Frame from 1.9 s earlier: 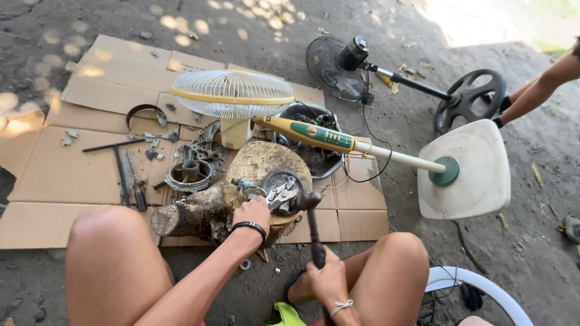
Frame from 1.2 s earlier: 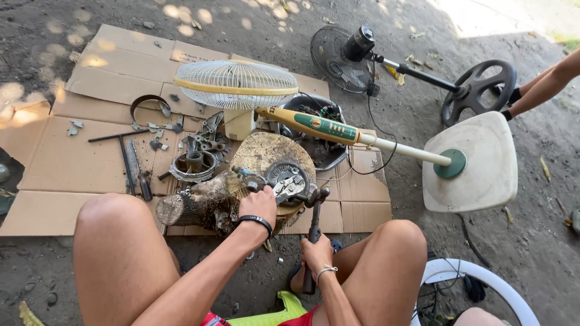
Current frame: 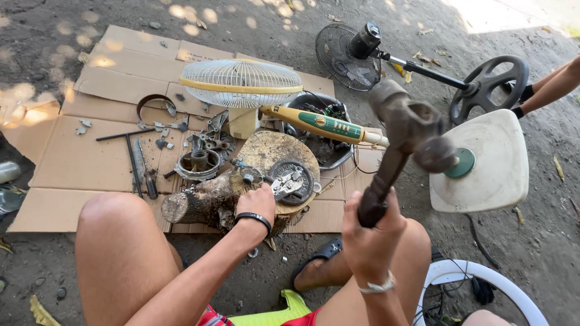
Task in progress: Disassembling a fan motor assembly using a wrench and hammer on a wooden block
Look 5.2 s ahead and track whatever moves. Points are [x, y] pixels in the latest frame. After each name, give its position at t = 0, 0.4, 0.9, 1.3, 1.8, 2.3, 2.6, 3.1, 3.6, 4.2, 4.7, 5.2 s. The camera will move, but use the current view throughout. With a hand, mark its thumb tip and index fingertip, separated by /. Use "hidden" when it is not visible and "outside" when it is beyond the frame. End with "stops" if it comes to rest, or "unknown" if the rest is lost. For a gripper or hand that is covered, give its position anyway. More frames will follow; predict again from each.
ball-peen hammer: [394, 158] [314, 205] [381, 163] [312, 212] [376, 177] [316, 210] [321, 215] [307, 220] [304, 216] [306, 213] [317, 233] [316, 229]
silver locking pliers: [285, 187] [282, 185] [285, 188] [281, 187] [286, 191] [280, 190] [281, 190] [277, 188] [277, 190] [273, 191] [277, 193] [280, 192]
left hand: [265, 196]/[260, 199] [264, 195]/[259, 198] [265, 197]/[262, 200] [264, 195]/[261, 199] [266, 196]/[263, 201] [262, 200]/[256, 205] [258, 200]/[255, 203] [252, 202]/[250, 199] [253, 205]/[252, 198] [250, 209]/[249, 203] [253, 204]/[250, 204] [253, 208]/[254, 202]
right hand: [350, 195]/[357, 193] [310, 240]/[311, 235] [344, 207]/[354, 201] [314, 244]/[316, 243] [358, 214]/[373, 236] [313, 245]/[313, 243] [312, 239]/[313, 241] [302, 241]/[304, 243] [297, 241]/[300, 239] [300, 240]/[304, 236] [306, 247]/[306, 248] [305, 241]/[305, 243]

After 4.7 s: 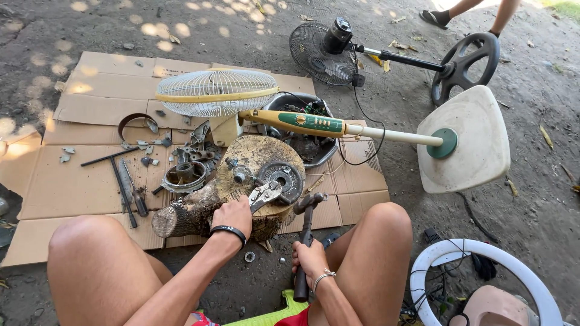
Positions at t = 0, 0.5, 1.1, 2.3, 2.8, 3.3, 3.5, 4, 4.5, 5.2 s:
ball-peen hammer: [306, 231] [305, 227] [306, 225] [321, 180] [295, 207] [361, 165] [301, 208] [302, 209] [308, 206] [295, 212]
silver locking pliers: [263, 196] [267, 194] [269, 187] [273, 192] [274, 194] [277, 192] [274, 193] [271, 195] [274, 192] [268, 195]
left hand: [241, 209]/[238, 209] [241, 213]/[241, 208] [254, 205]/[248, 201] [255, 201]/[249, 205] [257, 200]/[254, 204] [259, 203]/[254, 207] [258, 207]/[250, 209] [254, 204]/[250, 208] stops
right hand: [297, 246]/[297, 247] [295, 240]/[296, 242] [296, 242]/[295, 244] [304, 212]/[308, 210] [295, 237]/[297, 230] [324, 205]/[334, 200] [303, 239]/[306, 237] [299, 241]/[299, 240] [302, 238]/[302, 237] [301, 246]/[302, 246]

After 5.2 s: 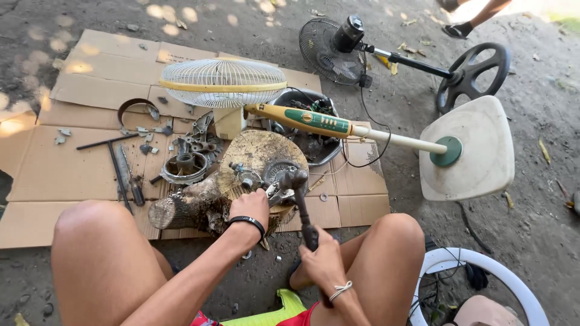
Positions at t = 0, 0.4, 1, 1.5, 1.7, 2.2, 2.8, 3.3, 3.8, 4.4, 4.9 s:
ball-peen hammer: [303, 213] [305, 213] [315, 217] [376, 191] [306, 213] [315, 217] [312, 221] [330, 205] [311, 211] [377, 173] [474, 161]
silver locking pliers: [275, 193] [279, 192] [280, 194] [282, 193] [277, 190] [277, 187] [280, 186] [284, 191] stops
right hand: [306, 247]/[307, 247] [301, 245]/[302, 241] [307, 246]/[307, 244] [335, 221]/[342, 215] [306, 244]/[306, 239] [304, 246]/[305, 245] [301, 245]/[303, 245] [315, 234]/[319, 229] [312, 242]/[314, 235] [358, 210]/[361, 216] [405, 213]/[413, 207]

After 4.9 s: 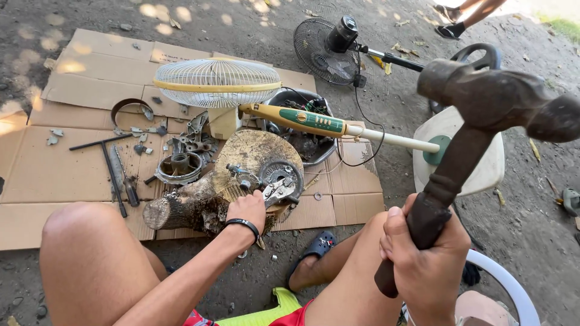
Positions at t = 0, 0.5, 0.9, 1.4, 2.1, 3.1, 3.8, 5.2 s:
ball-peen hammer: [458, 163] [302, 220] [312, 205] [304, 215] [308, 204] [293, 200] stops
silver locking pliers: [276, 191] [279, 201] [277, 196] [276, 191] [268, 197] [257, 182] [255, 185] [256, 180]
round metal motor plate with lever: [280, 179] [277, 186] [275, 182] [276, 178] [279, 180] [265, 176] stops
left hand: [256, 202]/[252, 205] [261, 209]/[258, 213] [256, 204]/[256, 207] [253, 201]/[253, 205] [241, 214]/[242, 207] [235, 201]/[232, 196] [233, 207]/[231, 200] [248, 199]/[232, 197]
right hand: [390, 216]/[399, 209] [300, 250]/[302, 245] [303, 217]/[303, 222] [294, 232]/[298, 235] [294, 221]/[301, 224] [282, 218]/[286, 216] [279, 218]/[285, 213] [276, 219]/[283, 215]

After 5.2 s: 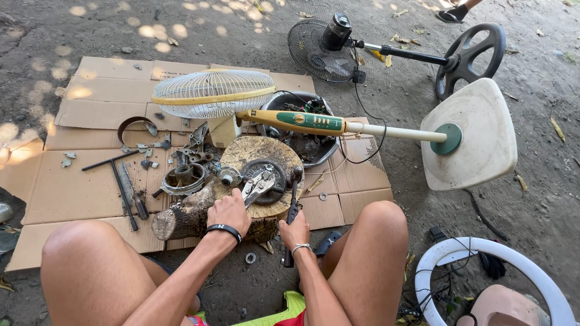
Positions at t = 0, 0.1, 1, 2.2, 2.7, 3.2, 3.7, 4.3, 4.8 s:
ball-peen hammer: [293, 205] [293, 205] [293, 206] [297, 206] [309, 163] [292, 218] [346, 167] [289, 217] [345, 158]
left hand: [250, 206]/[235, 205] [251, 205]/[236, 204] [242, 206]/[238, 200] [239, 201]/[236, 201] [243, 200]/[240, 204] [240, 203]/[241, 209] [242, 206]/[240, 210] [246, 207]/[241, 211] [243, 204]/[239, 208]
right hand: [282, 223]/[289, 219] [282, 223]/[289, 220] [282, 224]/[289, 220] [286, 224]/[289, 225] [290, 204]/[297, 199] [289, 249]/[291, 241] [315, 217]/[318, 222] [287, 249]/[289, 248] [314, 209]/[324, 217]

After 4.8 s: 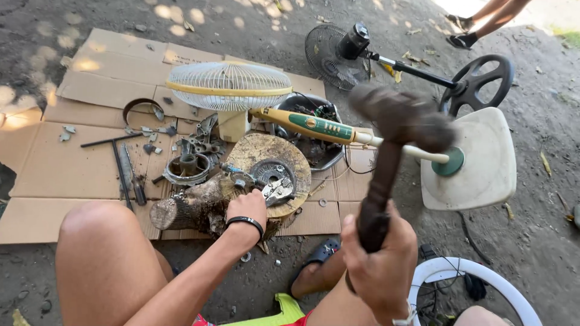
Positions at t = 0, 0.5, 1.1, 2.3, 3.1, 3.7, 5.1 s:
ball-peen hammer: [383, 172] [302, 218] [372, 164] [293, 217] stops
silver locking pliers: [275, 191] [272, 190] [276, 190] [262, 189] [265, 189] [269, 189] [263, 188]
left hand: [255, 202]/[250, 206] [255, 200]/[252, 204] [256, 201]/[251, 205] [240, 202]/[236, 202] [241, 202]/[240, 197] [243, 195]/[243, 196] [237, 196]/[237, 194]
right hand: [346, 219]/[355, 227] [300, 252]/[301, 241] [328, 211]/[335, 209] [287, 239]/[290, 239] stops

